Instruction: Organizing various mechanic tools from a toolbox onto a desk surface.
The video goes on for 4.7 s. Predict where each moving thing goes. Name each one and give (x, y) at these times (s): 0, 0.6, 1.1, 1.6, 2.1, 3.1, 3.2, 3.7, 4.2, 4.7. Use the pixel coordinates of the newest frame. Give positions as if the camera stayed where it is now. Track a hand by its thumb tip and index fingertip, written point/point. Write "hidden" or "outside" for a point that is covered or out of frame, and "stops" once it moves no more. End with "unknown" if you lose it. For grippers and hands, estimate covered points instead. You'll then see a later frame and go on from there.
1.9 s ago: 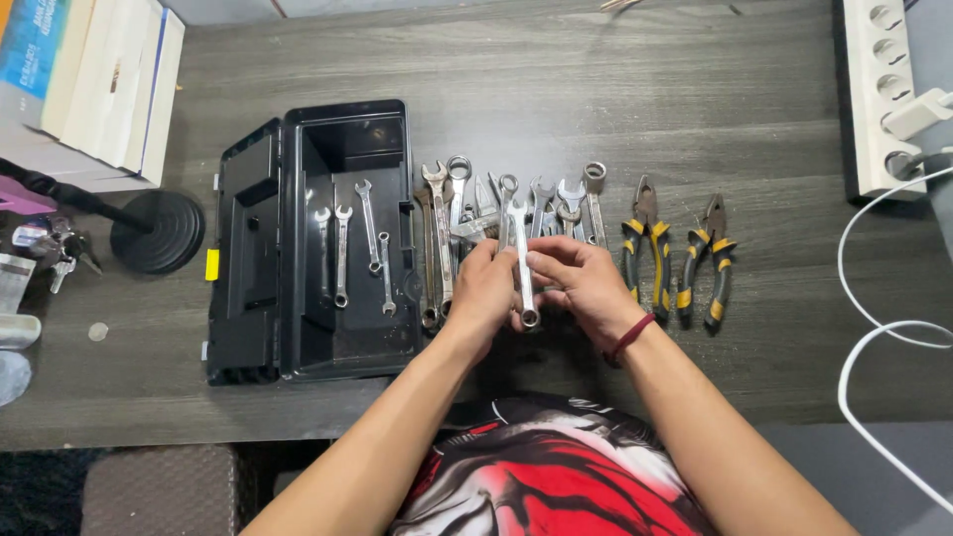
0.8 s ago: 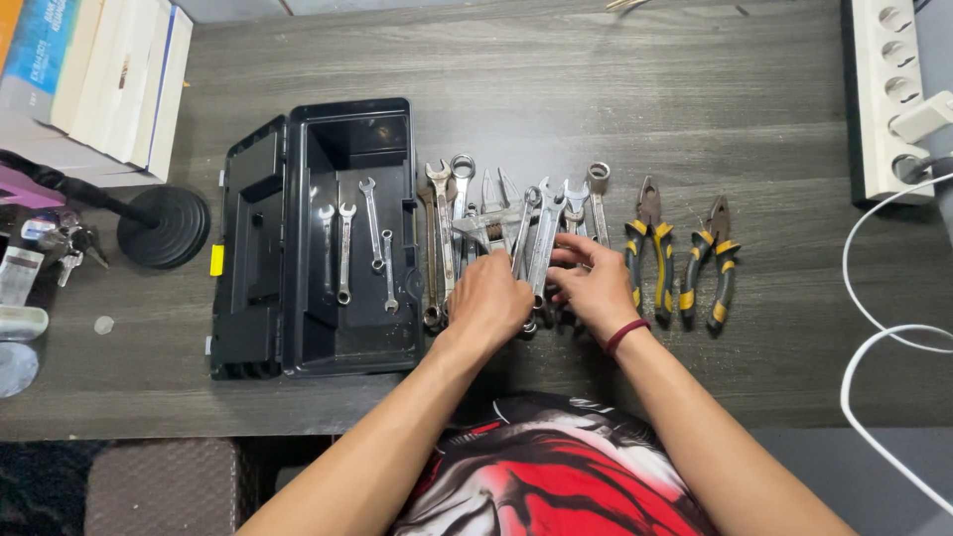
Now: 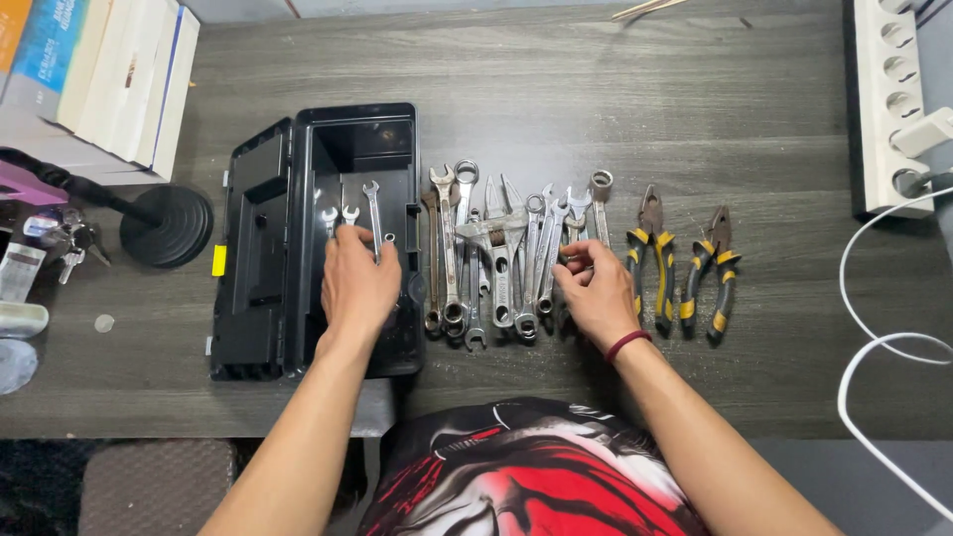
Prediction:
slim silver combination wrench: (375, 226) (375, 226) (375, 226) (375, 226) (375, 226) (384, 235) (384, 238) (389, 256) (385, 207) (493, 259)
left hand: (384, 233)/(366, 233) (406, 276)/(384, 280) (383, 237)/(383, 253) (500, 287)/(486, 277) (497, 292)/(481, 274) (415, 289)/(401, 267) (414, 293)/(400, 272) (415, 285)/(380, 271) (395, 245)/(401, 253) (491, 278)/(499, 283)
right hand: (556, 269)/(569, 254) (558, 273)/(568, 254) (555, 287)/(562, 266) (543, 317)/(549, 261) (545, 318)/(553, 262) (539, 320)/(548, 259) (541, 320)/(549, 260) (541, 317)/(547, 264) (545, 300)/(551, 266) (565, 285)/(569, 258)

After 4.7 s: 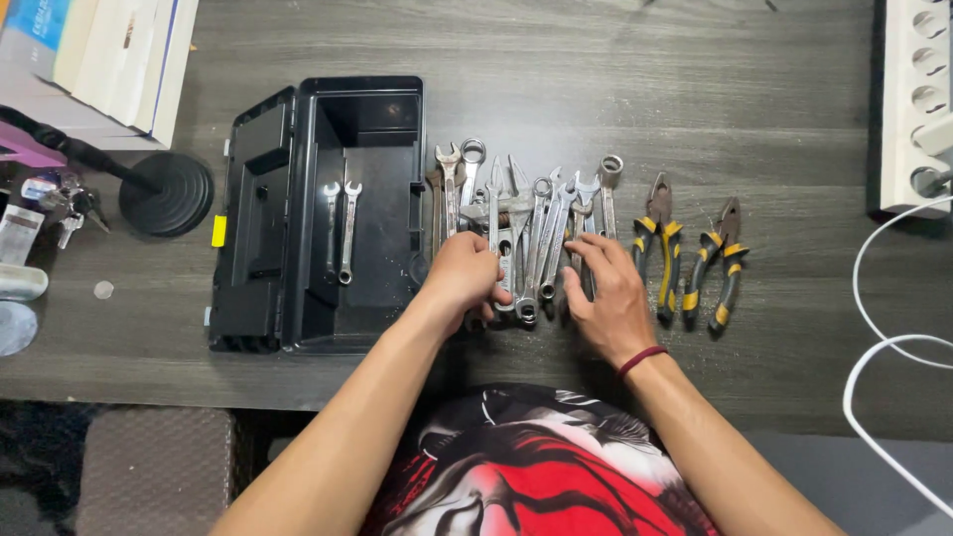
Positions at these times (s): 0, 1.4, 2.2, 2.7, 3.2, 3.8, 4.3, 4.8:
shiny combination wrench: (546, 229) (546, 229) (546, 229) (546, 229) (546, 229) (551, 228) (422, 169) (381, 258)
slim silver combination wrench: (494, 243) (512, 227) stops
short silver combination wrench: (348, 232) (385, 242) (411, 164) (390, 249) (396, 259) stops
left hand: (492, 262)/(499, 267) (399, 247)/(366, 234) (413, 170)/(423, 182) (392, 253)/(378, 244) (399, 201)/(392, 194) (497, 220)/(497, 223) (425, 180)/(429, 191) (391, 255)/(373, 246)
right hand: (567, 273)/(573, 245) (590, 275)/(599, 250) (568, 271)/(590, 264) (562, 252)/(588, 255) (542, 253)/(568, 272) (558, 242)/(564, 255) (534, 249)/(558, 265) (533, 266)/(555, 272)

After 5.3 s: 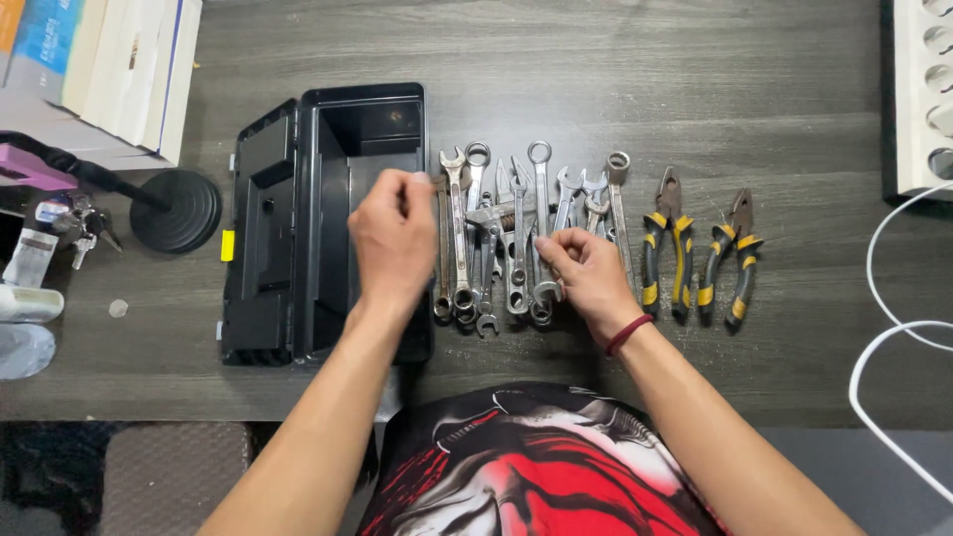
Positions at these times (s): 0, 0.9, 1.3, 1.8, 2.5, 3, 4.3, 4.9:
medium chrome combination wrench: (542, 222) (378, 250) (380, 253) (373, 261) stops
dull double open-end wrench: (591, 246) (590, 243) (595, 240) (517, 224) (390, 236) (402, 261) hidden hidden
long silver combination wrench: (560, 234) (560, 234) (560, 234) (560, 234) (560, 234) (569, 239) (395, 250) (402, 249)
left hand: (417, 173)/(427, 192) (384, 252)/(375, 247) (398, 256)/(374, 242) (517, 206)/(512, 220) (402, 230)/(390, 227) (407, 257)/(395, 249) (400, 254)/(384, 235) (397, 235)/(384, 231)
right hand: (540, 243)/(541, 256) (571, 261)/(601, 258) (592, 251)/(604, 254) (530, 229)/(522, 224) (542, 265)/(577, 250) (565, 263)/(578, 272) (614, 257)/(634, 241) (616, 237)/(618, 228)

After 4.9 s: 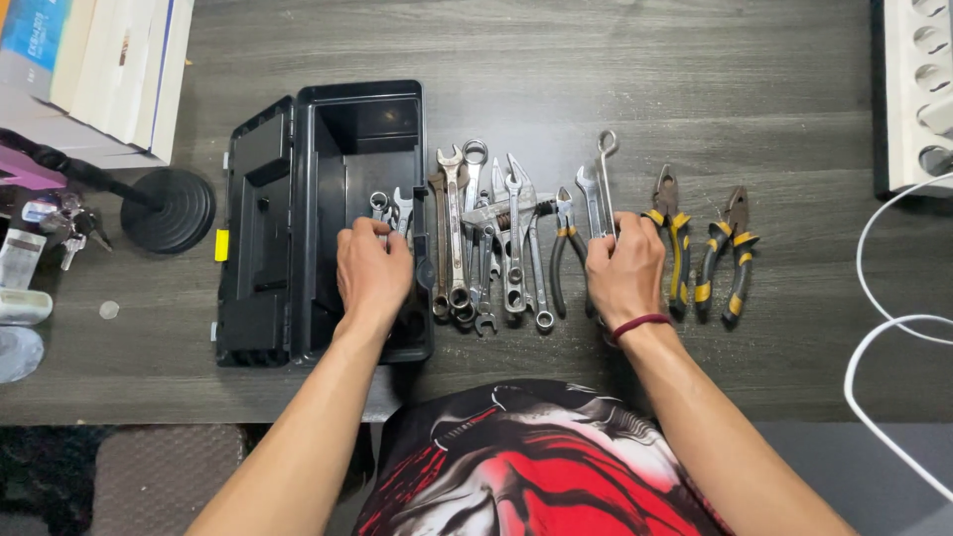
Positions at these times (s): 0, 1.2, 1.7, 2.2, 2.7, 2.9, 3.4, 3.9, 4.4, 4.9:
long double ring wrench: (610, 223) (387, 221) (391, 246) (403, 238) stops
small black-handled cutting pliers: (567, 241) (567, 241) (567, 241) (574, 236) (569, 245) (561, 239) (498, 206) (359, 167) (381, 244) (393, 245)
left hand: (394, 234)/(381, 230) (410, 192)/(391, 203) (396, 234)/(383, 224) (390, 230)/(386, 216) (430, 174)/(432, 176) (505, 202)/(505, 206) (512, 201)/(525, 198) (376, 151)/(389, 176) (401, 242)/(369, 238) (410, 256)/(380, 241)
right hand: (613, 238)/(615, 229) (572, 258)/(591, 246) (583, 263)/(595, 249) (586, 247)/(602, 234) (583, 249)/(593, 245) (579, 244)/(579, 245) (565, 223)/(547, 235) (566, 270)/(590, 246) stops

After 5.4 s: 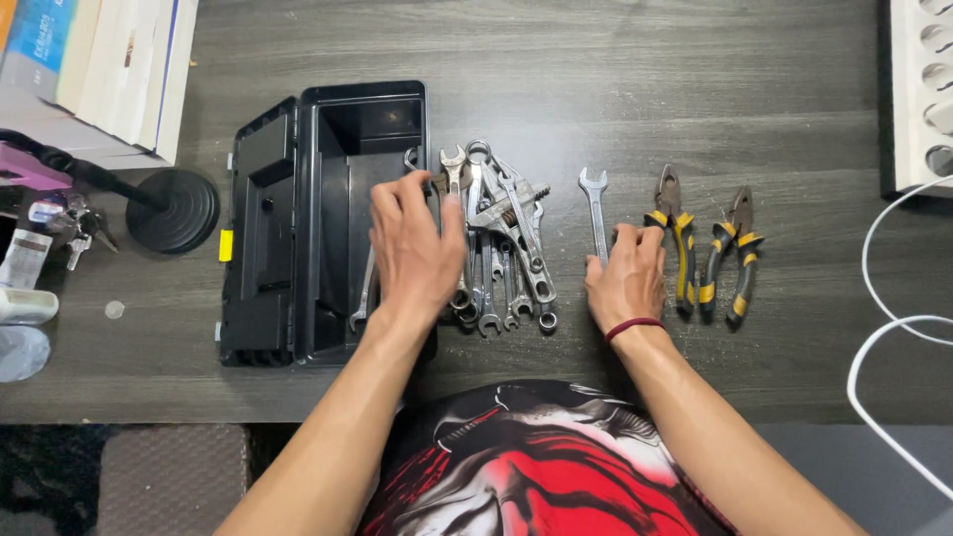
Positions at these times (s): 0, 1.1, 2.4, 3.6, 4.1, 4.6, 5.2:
wide silver open-end wrench: (599, 228) (604, 229) (377, 203) hidden hidden hidden hidden
small chrome ring wrench: hidden (623, 265) hidden (612, 269) (551, 234) (428, 162) (382, 225)
left hand: (447, 196)/(419, 182) (458, 236)/(439, 215) (389, 212)/(380, 204) (462, 225)/(436, 184) (539, 238)/(525, 207) (427, 186)/(432, 203) (399, 245)/(391, 236)
right hand: (592, 260)/(621, 231) (605, 258)/(619, 255) (597, 263)/(614, 247) (610, 268)/(624, 238) (553, 240)/(558, 219) (599, 260)/(644, 221) (630, 266)/(659, 227)

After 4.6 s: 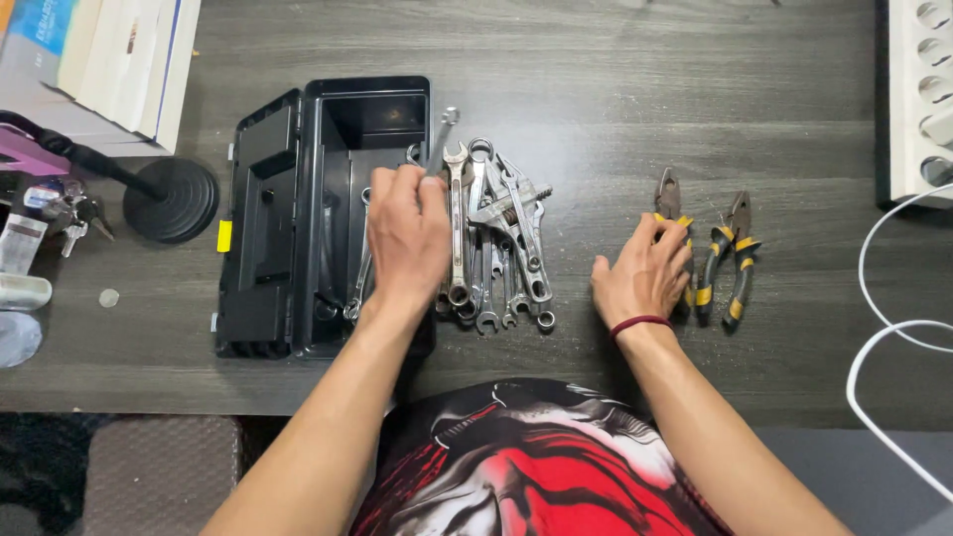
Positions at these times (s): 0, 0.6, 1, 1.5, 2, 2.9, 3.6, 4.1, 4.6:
slim silver combination wrench: (521, 220) (521, 220) (521, 220) (521, 220) (521, 220) (540, 218) (546, 209) stops
small chrome ring wrench: (435, 159) (385, 221) hidden hidden hidden hidden hidden hidden hidden
large yellow-black pliers: (670, 229) (662, 238) (623, 207) (534, 199) (421, 153) (396, 227) stops
silver adjustable wrench: (515, 223) (515, 223) (515, 223) (515, 223) (515, 223) (531, 221) (539, 221) (544, 229) (544, 229)
left hand: (433, 183)/(437, 201) (402, 241)/(394, 233) (458, 181)/(445, 180) (559, 198)/(544, 213) (444, 187)/(406, 173) (411, 196)/(385, 186) (536, 273)/(520, 241) stops
right hand: (601, 262)/(646, 224) (631, 268)/(662, 231) (616, 233)/(636, 210) (557, 223)/(586, 183) (537, 277)/(548, 224) (559, 266)/(577, 250) (571, 261)/(591, 246) (664, 259)/(739, 237) (693, 282)/(755, 250)

